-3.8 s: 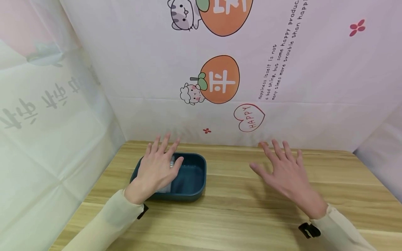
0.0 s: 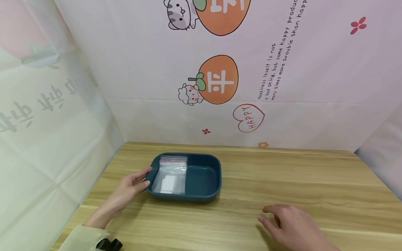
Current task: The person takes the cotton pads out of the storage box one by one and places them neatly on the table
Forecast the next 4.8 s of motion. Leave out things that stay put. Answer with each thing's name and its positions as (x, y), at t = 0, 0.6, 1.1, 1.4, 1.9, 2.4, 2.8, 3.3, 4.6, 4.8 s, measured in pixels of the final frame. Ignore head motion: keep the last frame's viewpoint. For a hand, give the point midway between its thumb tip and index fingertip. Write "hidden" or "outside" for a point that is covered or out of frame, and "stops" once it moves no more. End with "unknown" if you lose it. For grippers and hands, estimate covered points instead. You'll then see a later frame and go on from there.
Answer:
dark teal storage box: (184, 178) (191, 177) (191, 177) (195, 178) stops
clear zip bag with cotton pad: (171, 176) (171, 176) (171, 176) (171, 176) (171, 176) (171, 176) (174, 177) (173, 177) (198, 172) (210, 167)
left hand: (154, 175) (161, 175) (164, 174) (165, 174) stops
right hand: (263, 219) (261, 214) (244, 192) (226, 179) (203, 172) (195, 177) (197, 182) (188, 170) (204, 159) (217, 155)

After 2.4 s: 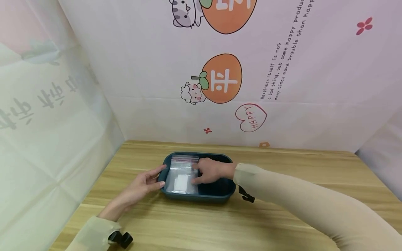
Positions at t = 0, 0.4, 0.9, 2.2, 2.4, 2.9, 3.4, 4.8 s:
clear zip bag with cotton pad: (183, 176) (183, 177) (182, 177) (208, 169) (219, 164) (253, 160) (261, 171) (256, 179)
right hand: (196, 176) (199, 182) (190, 169) (207, 159) (220, 155) (254, 151) (262, 164) (262, 177)

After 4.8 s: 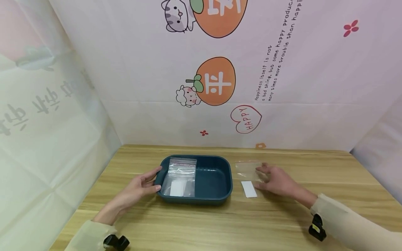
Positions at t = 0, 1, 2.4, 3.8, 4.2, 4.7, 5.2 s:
clear zip bag with cotton pad: (251, 179) (250, 177) (240, 169) stops
right hand: (258, 177) (257, 181) (231, 163) (191, 181) (191, 180) (185, 171) (182, 171)

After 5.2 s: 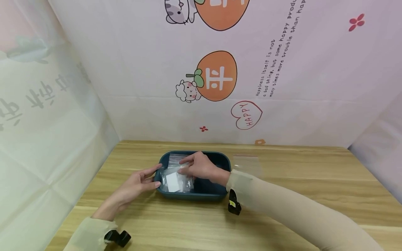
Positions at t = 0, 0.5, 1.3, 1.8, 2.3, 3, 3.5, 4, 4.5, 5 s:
clear zip bag with cotton pad: (177, 176) (177, 175) (189, 170) (216, 180) (252, 198) (267, 224) (259, 225) (259, 223) (259, 219) (258, 216)
right hand: (182, 168) (180, 168) (195, 160) (219, 170) (254, 187) (269, 212) (269, 216) (267, 228) (266, 225) (265, 222)

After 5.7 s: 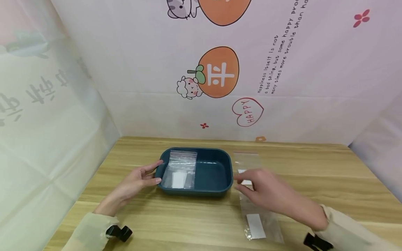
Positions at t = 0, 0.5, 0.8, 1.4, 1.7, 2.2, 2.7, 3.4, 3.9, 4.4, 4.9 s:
clear zip bag with cotton pad: (180, 170) (180, 170) (180, 170) (179, 172) (180, 172) (178, 175) (177, 174) (183, 172) (202, 163) (240, 160) (268, 166)
right hand: (236, 185) (205, 166) (194, 166) (193, 173) (192, 173) (189, 163) (178, 164) (183, 162) (203, 152) (242, 149) (270, 156)

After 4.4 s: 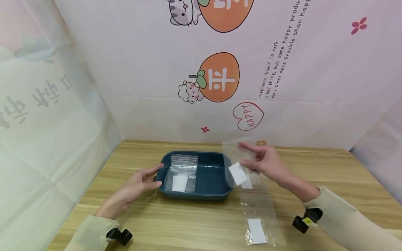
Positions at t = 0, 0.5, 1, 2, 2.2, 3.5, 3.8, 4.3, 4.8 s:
clear zip bag with cotton pad: (241, 162) (268, 170) (274, 172) (276, 175) (276, 175) (272, 173) stops
right hand: (243, 152) (270, 159) (277, 165) (278, 169) (279, 170) (257, 162) (234, 160) (200, 165) (193, 176)

